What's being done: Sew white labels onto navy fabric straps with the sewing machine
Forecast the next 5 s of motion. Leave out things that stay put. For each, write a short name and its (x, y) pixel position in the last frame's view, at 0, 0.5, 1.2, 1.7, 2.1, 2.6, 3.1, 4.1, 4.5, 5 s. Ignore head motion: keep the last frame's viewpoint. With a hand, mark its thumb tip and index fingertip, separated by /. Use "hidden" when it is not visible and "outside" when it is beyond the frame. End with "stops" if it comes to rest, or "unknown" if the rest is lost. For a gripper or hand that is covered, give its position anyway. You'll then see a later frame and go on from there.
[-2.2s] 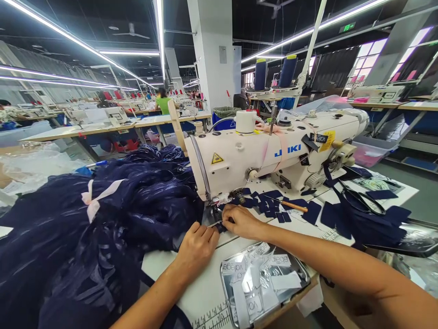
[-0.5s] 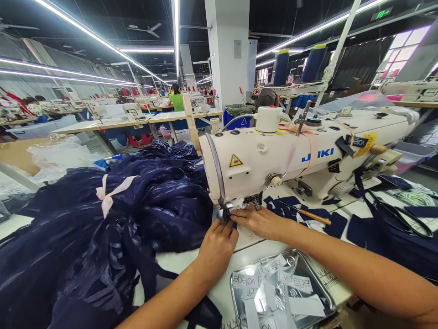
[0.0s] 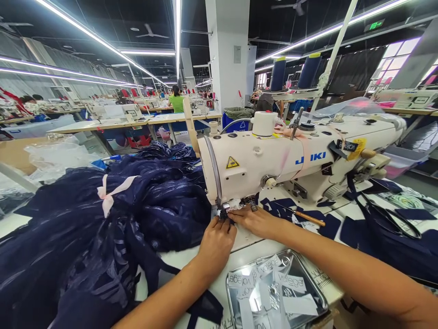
navy fabric strap: (229, 220) (227, 217) (225, 219) (218, 218) (225, 219) stops
left hand: (226, 232)/(230, 233) (226, 227)/(231, 228) (214, 238)/(227, 227) (200, 219)/(212, 216) (214, 233)/(226, 228) (211, 236)/(227, 228) (210, 233)/(223, 223) (209, 218)/(218, 214) (210, 217)/(219, 214) (213, 215)/(219, 214)
right hand: (239, 220)/(228, 217) (239, 217)/(228, 215) (238, 229)/(229, 225) (238, 227)/(232, 227) (238, 229)/(229, 227) (236, 232)/(228, 226) (234, 233)/(226, 221) (247, 227)/(243, 230) (242, 229)/(240, 233) (239, 229)/(237, 232)

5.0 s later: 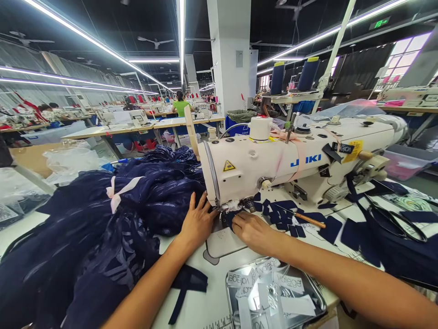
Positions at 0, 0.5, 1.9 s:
left hand: (214, 216)/(220, 215) (214, 214)/(218, 213) (215, 227)/(217, 217)

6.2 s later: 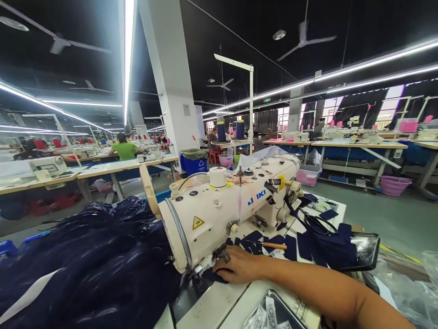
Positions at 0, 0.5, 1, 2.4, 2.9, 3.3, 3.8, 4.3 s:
navy fabric strap: (211, 274) (212, 284) (213, 284) (205, 313) outside (200, 327) outside outside
white printed label: hidden hidden hidden outside outside (228, 311) (206, 308) (207, 311)
right hand: (220, 274)/(213, 276) (223, 276)/(217, 285) (225, 278)/(220, 286) outside outside (221, 308)/(223, 306) (210, 293)/(213, 295) (210, 296)/(215, 287)

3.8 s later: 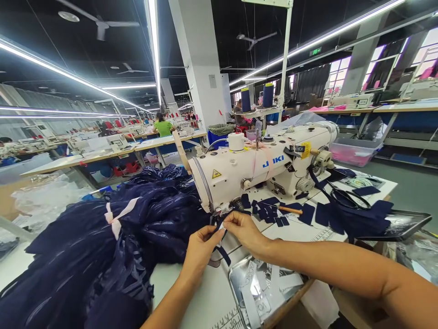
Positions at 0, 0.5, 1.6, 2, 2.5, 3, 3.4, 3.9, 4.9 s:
navy fabric strap: (221, 249) (220, 246) (227, 249) (227, 251) (227, 250) (226, 250) (226, 251) (227, 253) (229, 255)
white printed label: (221, 232) (222, 234) (224, 234) (225, 233) (225, 233) (226, 233) (226, 233) (227, 235) (233, 239)
left hand: (226, 230)/(223, 233) (227, 231)/(224, 236) (226, 234)/(226, 227) (224, 236)/(226, 231) (228, 232)/(226, 242) (230, 234)/(227, 240) (229, 234)/(225, 242) (230, 236)/(226, 245) (234, 241)/(230, 250)
right hand: (224, 224)/(226, 226) (224, 226)/(228, 222) (228, 225)/(235, 230) (226, 228)/(232, 233) (228, 231)/(233, 233) (230, 226)/(232, 232) (232, 225)/(230, 226) (235, 230)/(235, 235) (245, 224)/(243, 230)

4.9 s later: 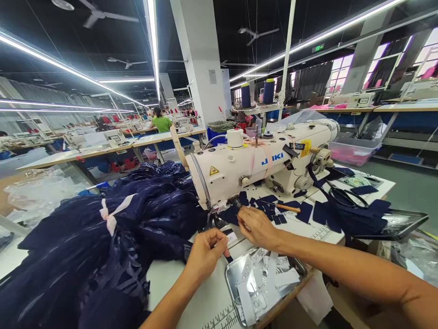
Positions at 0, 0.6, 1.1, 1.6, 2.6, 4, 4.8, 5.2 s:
navy fabric strap: (225, 253) (225, 252) (224, 252) (225, 254) (232, 223) (228, 250) (223, 247) (218, 252)
white printed label: (230, 238) (228, 235) (228, 234) (229, 236) (241, 231) (227, 236) (237, 226) (237, 237)
left hand: (231, 239)/(227, 248) (233, 236)/(228, 245) (231, 235)/(225, 246) (231, 237)/(227, 247) (238, 233)/(246, 228) (230, 236)/(225, 245) (222, 233)/(223, 227) unknown
right hand: (242, 222)/(240, 228) (227, 235)/(235, 234) (237, 225)/(240, 229) (237, 220)/(242, 224) (245, 227)/(245, 229) (240, 227)/(241, 228) (243, 220)/(245, 223) (242, 229)/(245, 230)

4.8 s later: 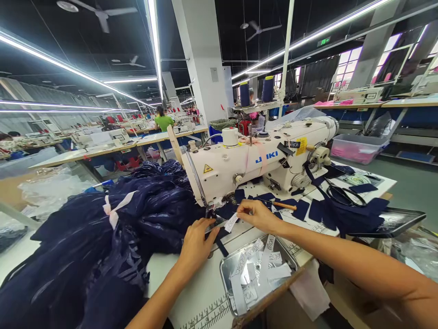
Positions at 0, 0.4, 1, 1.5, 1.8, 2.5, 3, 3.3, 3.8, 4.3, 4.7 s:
navy fabric strap: (218, 241) (213, 246) (204, 254) (201, 259) (201, 259) (199, 265) (198, 264) (202, 261) (206, 225) (219, 229) (220, 231)
white printed label: (231, 222) (231, 232) (208, 232) (205, 238) (206, 239) (209, 245) (209, 244) (211, 240) hidden hidden hidden
right hand: (238, 216)/(240, 219) (236, 224)/(239, 226) (212, 230)/(215, 232) (208, 230)/(210, 230) (209, 234)/(213, 235) (214, 243)/(209, 241) (215, 247)/(212, 240) (214, 240)/(218, 241) (238, 195)/(237, 195) (235, 178)/(229, 176) (252, 191)/(247, 192)

